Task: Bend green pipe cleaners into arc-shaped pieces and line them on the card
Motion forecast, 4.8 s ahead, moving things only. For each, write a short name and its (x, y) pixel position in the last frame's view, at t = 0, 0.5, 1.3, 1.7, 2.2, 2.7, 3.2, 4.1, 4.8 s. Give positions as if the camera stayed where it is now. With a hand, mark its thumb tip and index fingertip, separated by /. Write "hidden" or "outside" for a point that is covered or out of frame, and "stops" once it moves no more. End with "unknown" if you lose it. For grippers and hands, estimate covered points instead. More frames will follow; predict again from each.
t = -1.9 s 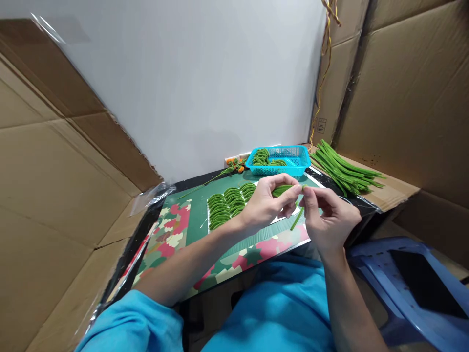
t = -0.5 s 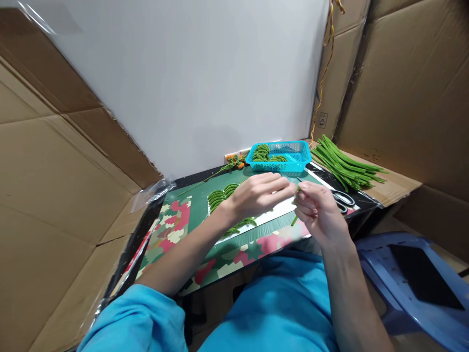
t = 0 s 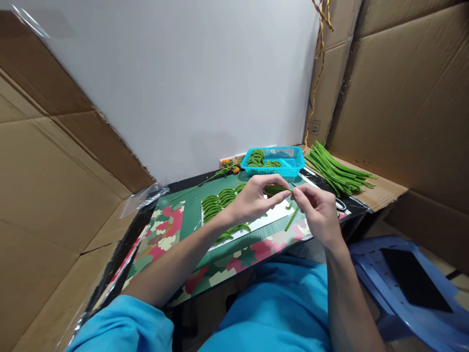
green pipe cleaner piece: (281, 191) (282, 190) (279, 190) (277, 193) (288, 189) (293, 187) (291, 193) (291, 190) (286, 186)
left hand: (294, 195)/(291, 194) (289, 194)/(290, 194) (295, 187)/(287, 201) (295, 195)/(288, 200) (288, 197)/(289, 203) (288, 186)/(284, 198) (295, 200)/(288, 213) (289, 197)/(285, 214) (290, 188)/(284, 194)
right hand: (294, 191)/(292, 203) (293, 187)/(294, 205) (293, 193)/(289, 198) (290, 194)/(289, 204) (292, 190)/(291, 203) (308, 185)/(309, 198) (295, 184)/(295, 205) (289, 188)/(286, 186) (289, 191)/(289, 184)

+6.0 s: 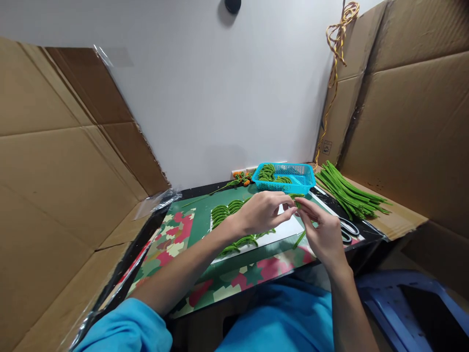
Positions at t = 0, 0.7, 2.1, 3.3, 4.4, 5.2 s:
green pipe cleaner piece: (296, 198) (296, 208) (300, 207) (297, 204) (291, 205) (293, 206)
left hand: (297, 210)/(296, 211) (296, 213)/(286, 222) (304, 204)/(300, 205) (303, 209)/(300, 208) (297, 208)/(295, 207) (298, 208)/(296, 209)
right hand: (298, 210)/(293, 200) (298, 216)/(293, 211) (305, 213)/(304, 208) (301, 213)/(303, 210) (297, 211)/(294, 211) (296, 211)/(294, 213)

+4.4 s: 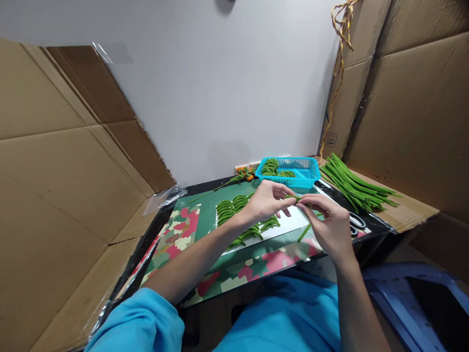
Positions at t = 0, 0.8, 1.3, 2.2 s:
green pipe cleaner piece: (295, 198) (296, 199) (291, 212) (274, 225)
left hand: (301, 201)/(299, 200) (301, 201)/(299, 202) (291, 215)/(291, 215) (283, 218)/(271, 219)
right hand: (300, 204)/(298, 204) (300, 204)/(298, 206) (295, 215)/(293, 220) (284, 230)/(282, 233)

